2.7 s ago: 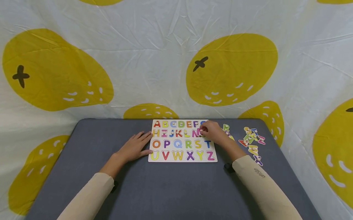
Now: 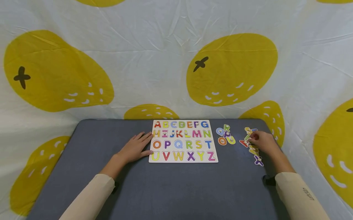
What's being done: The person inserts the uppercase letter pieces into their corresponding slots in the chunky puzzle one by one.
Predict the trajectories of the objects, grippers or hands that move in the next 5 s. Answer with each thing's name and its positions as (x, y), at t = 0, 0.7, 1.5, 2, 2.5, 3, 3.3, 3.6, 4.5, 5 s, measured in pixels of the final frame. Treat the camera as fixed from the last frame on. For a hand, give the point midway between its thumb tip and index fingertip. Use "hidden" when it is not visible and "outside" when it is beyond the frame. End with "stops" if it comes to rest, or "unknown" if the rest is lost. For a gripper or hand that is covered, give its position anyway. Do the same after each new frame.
green letter N piece: (249, 139) (241, 134) (213, 133) (207, 133) stops
orange letter O piece: (222, 141) (222, 141) (222, 141) (222, 141) (222, 141) (222, 141) (222, 141) (222, 140) (179, 142) (164, 143)
right hand: (254, 141) (245, 137) (218, 134) (210, 134) (211, 133) (224, 136) (225, 140) (225, 141) (183, 142) (166, 143)

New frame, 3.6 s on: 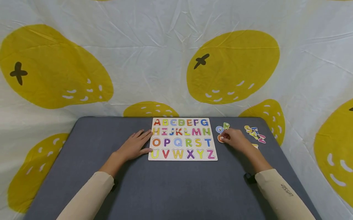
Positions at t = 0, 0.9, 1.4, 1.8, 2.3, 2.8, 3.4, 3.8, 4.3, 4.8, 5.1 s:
orange letter O piece: (222, 139) (179, 140) (163, 141) (156, 143) stops
purple letter P piece: (227, 132) (227, 132) (227, 132) (227, 132) (227, 132) (227, 132) (227, 132) (225, 132) (226, 132) (222, 130) (209, 133)
right hand: (225, 139) (183, 140) (165, 141) (159, 142) (158, 142) (169, 139) (206, 131) (227, 132) (231, 133) (226, 131) (212, 133)

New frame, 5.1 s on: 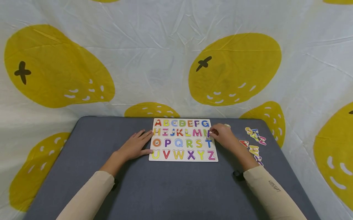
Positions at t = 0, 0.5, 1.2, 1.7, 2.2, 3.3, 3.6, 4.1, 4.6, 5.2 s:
purple letter P piece: (210, 134) (186, 137) (167, 143) stops
light blue letter Q piece: (220, 131) (220, 131) (220, 131) (220, 131) (220, 131) (220, 131) (220, 130) (210, 131) (191, 138) (179, 143)
right hand: (213, 134) (188, 137) (170, 142) (172, 141) (190, 135) (224, 131) (223, 131) (213, 131) (193, 138) (180, 144)

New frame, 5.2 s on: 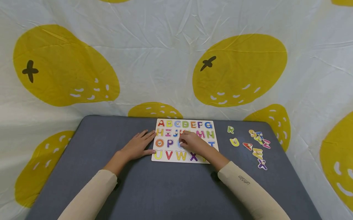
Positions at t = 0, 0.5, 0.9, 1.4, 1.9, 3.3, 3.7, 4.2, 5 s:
green letter R piece: (231, 130) (231, 130) (231, 130) (231, 130) (231, 130) (217, 133) (204, 138) (194, 142) (192, 144)
right hand: (183, 144) (183, 144) (197, 139) (222, 134) (234, 129) (222, 132) (208, 137) (196, 143) (196, 143)

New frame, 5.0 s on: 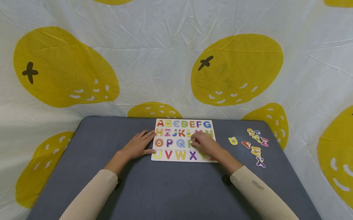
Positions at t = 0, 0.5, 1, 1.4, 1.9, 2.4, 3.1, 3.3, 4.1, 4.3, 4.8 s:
yellow letter S piece: (250, 131) (250, 131) (250, 131) (251, 131) (250, 131) (248, 131) (227, 134) (219, 136) (201, 144) stops
right hand: (195, 142) (218, 138) (245, 129) (253, 129) (255, 132) (252, 131) (232, 135) (224, 137) (205, 144) (204, 145) (212, 141)

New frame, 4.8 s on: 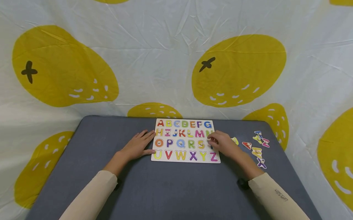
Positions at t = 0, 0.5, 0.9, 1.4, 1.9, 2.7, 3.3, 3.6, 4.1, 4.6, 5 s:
blue letter T piece: (258, 133) (258, 133) (258, 133) (258, 133) (255, 130) (225, 138) (211, 143) stops
right hand: (212, 142) (246, 133) (261, 131) (263, 134) (259, 130) (230, 139) (215, 145) (214, 145) (220, 144) (237, 141) (237, 142)

